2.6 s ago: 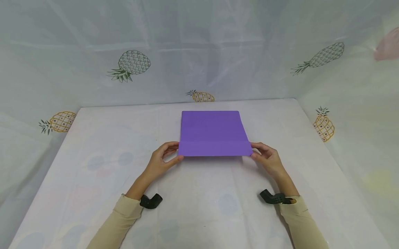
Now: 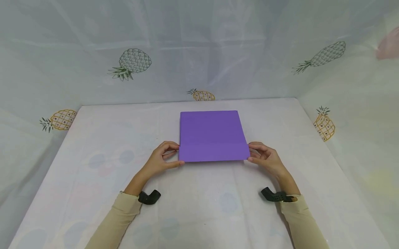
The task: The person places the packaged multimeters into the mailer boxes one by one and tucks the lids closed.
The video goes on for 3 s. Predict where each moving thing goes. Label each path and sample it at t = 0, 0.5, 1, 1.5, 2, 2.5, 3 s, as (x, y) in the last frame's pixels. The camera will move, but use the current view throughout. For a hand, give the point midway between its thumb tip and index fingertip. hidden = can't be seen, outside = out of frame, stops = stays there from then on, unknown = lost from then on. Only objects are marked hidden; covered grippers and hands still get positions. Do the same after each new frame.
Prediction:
left hand: (180, 158) (184, 150) (185, 150) stops
right hand: (251, 155) (247, 148) (241, 148) stops

